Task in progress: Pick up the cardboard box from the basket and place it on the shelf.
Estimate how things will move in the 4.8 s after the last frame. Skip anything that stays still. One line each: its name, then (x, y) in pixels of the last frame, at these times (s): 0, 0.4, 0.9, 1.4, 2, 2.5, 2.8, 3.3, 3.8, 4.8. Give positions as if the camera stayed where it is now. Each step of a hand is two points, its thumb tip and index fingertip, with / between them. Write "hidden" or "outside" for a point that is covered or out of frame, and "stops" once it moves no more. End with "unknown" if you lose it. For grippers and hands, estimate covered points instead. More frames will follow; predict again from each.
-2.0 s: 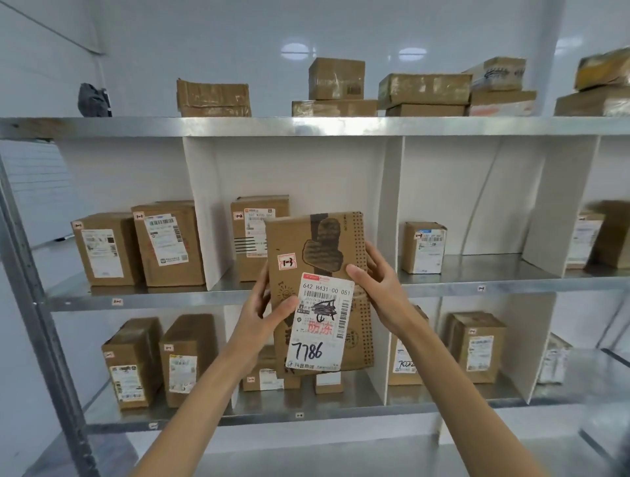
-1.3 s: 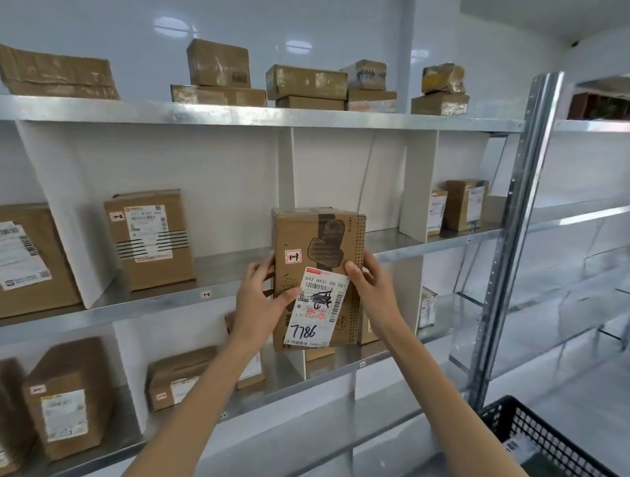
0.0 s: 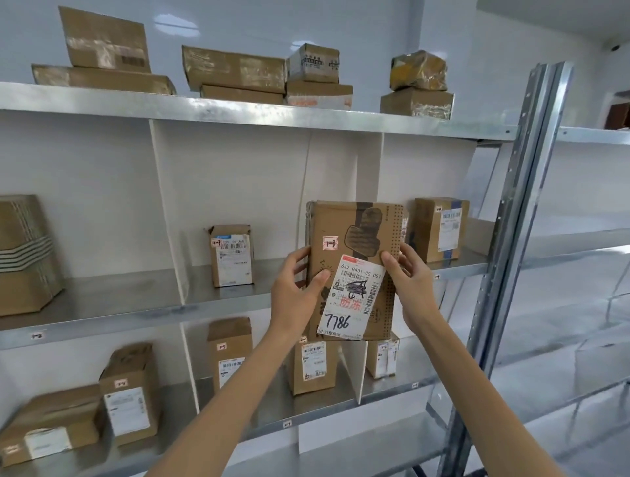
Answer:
printed cardboard box marked 7786: (354, 270) (324, 232) (331, 233) (331, 230) (329, 228) (335, 228) (335, 228) (335, 228) hidden hidden
left hand: (328, 269)/(311, 245) (304, 239)/(291, 219) (310, 243)/(298, 230) (307, 241)/(297, 231) (306, 239)/(296, 230) (306, 229)/(288, 214) (301, 215)/(293, 199) (201, 239)/(196, 223) outside unknown
right hand: (382, 253)/(390, 238) (347, 222)/(354, 208) (339, 242)/(347, 222) (338, 241)/(346, 218) (335, 237)/(344, 215) (342, 224)/(359, 199) (333, 214)/(338, 194) (240, 236)/(231, 224) outside unknown

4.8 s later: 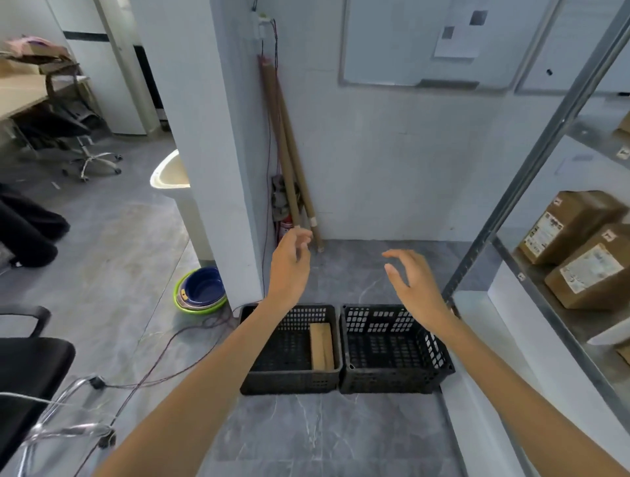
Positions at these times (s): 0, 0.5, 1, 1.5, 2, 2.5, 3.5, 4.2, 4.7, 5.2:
tall narrow cardboard box: (321, 346) (321, 346) (321, 346) (320, 342) (320, 343) (317, 351) (337, 184) (404, 49) (441, 48) (534, 77)
left hand: (303, 243)/(312, 236) (302, 250)/(308, 245) (301, 290)/(304, 283) (314, 345)/(306, 340) (311, 353)/(313, 352) (313, 357)/(307, 356) (329, 188)/(323, 188) (376, 66)/(380, 65) (424, 65)/(422, 65) (506, 27)/(496, 33)
right hand: (387, 264)/(383, 254) (346, 258)/(343, 253) (326, 297)/(323, 294) (323, 349)/(327, 339) (317, 345)/(327, 334) (321, 358)/(325, 354) (347, 194)/(352, 184) (405, 72)/(417, 65) (434, 98)/(472, 83) (567, 117)/(577, 123)

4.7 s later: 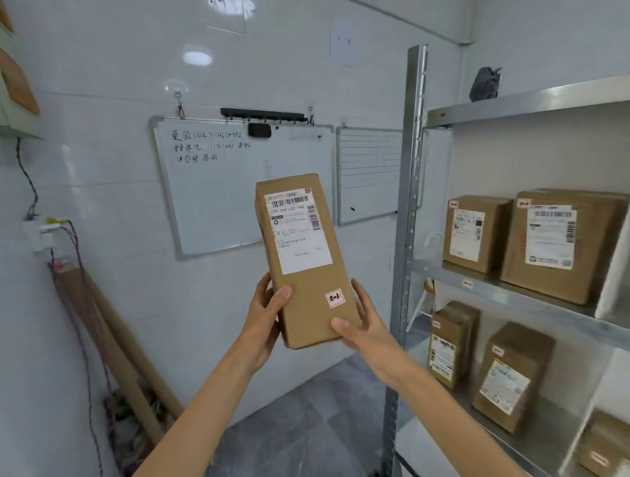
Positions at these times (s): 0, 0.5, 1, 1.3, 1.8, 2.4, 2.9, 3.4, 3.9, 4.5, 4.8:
tall narrow cardboard box: (307, 262) (412, 277) (546, 291) outside outside outside outside outside outside outside outside
left hand: (300, 291)/(286, 269) (368, 240)/(347, 231) (483, 287)/(457, 277) (535, 303)/(491, 283) outside outside outside outside outside outside outside
right hand: (328, 324)/(348, 279) (487, 327)/(467, 304) outside outside outside outside outside outside outside outside outside

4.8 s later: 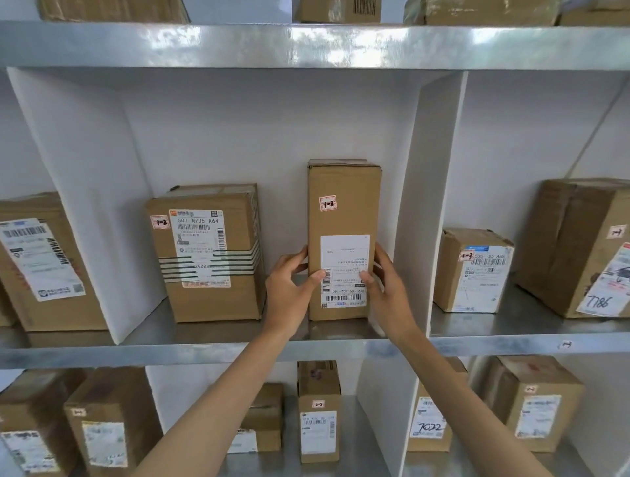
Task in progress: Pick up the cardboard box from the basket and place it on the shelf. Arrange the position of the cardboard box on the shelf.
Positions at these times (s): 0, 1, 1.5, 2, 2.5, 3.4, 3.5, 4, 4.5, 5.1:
left hand: (324, 271)/(315, 245) (245, 286)/(240, 258) outside outside outside outside outside outside (32, 275)/(2, 248) (33, 269)/(6, 247)
right hand: (359, 270)/(368, 241) (348, 280)/(366, 242) (11, 467)/(44, 383) outside outside outside/(6, 270) outside/(8, 269) outside (54, 300)/(77, 255) (60, 299)/(81, 253)

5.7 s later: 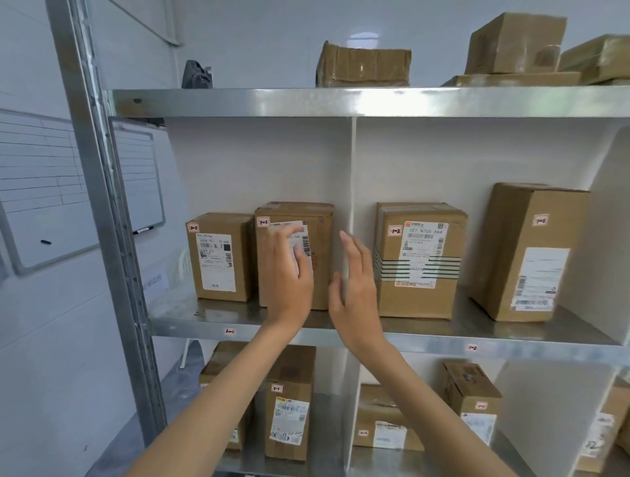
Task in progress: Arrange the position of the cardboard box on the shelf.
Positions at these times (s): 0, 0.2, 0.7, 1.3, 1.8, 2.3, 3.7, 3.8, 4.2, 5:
cardboard box with green striped tape: (419, 260) (419, 260) (414, 260) (399, 257) (391, 256) stops
left hand: (298, 240)/(298, 224) (382, 251)/(378, 231) (420, 281)/(385, 250) (386, 293)/(376, 261) (479, 269)/(484, 229) (526, 280)/(505, 246) (578, 282)/(581, 259) (608, 297)/(615, 274) outside outside
right hand: (336, 271)/(343, 230) (414, 275)/(418, 235) (479, 294)/(477, 256) (438, 298)/(445, 264) (550, 272)/(559, 245) (543, 276)/(559, 253) (626, 290)/(629, 260) outside outside outside

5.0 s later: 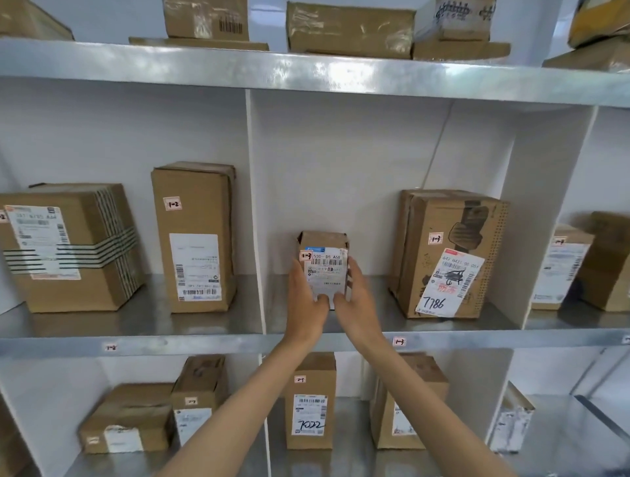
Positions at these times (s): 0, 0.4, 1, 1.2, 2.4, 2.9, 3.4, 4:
printed cardboard box marked 7786: (448, 254) (448, 254) (448, 254) (448, 254) (410, 251) (398, 251) stops
small cardboard box with blue-topped label: (324, 268) (313, 267) (308, 268) stops
left hand: (321, 298)/(312, 256) (312, 294)/(298, 255) (316, 295)/(294, 252) (350, 293)/(346, 246) (394, 290)/(372, 252) (374, 287)/(349, 251) (466, 282)/(479, 252) (609, 291)/(623, 249)
right hand: (335, 296)/(335, 254) (324, 293)/(330, 257) (360, 295)/(367, 257) (403, 290)/(401, 255) (439, 287)/(455, 251) (421, 287)/(442, 253) (497, 277)/(504, 245) (615, 273)/(622, 254)

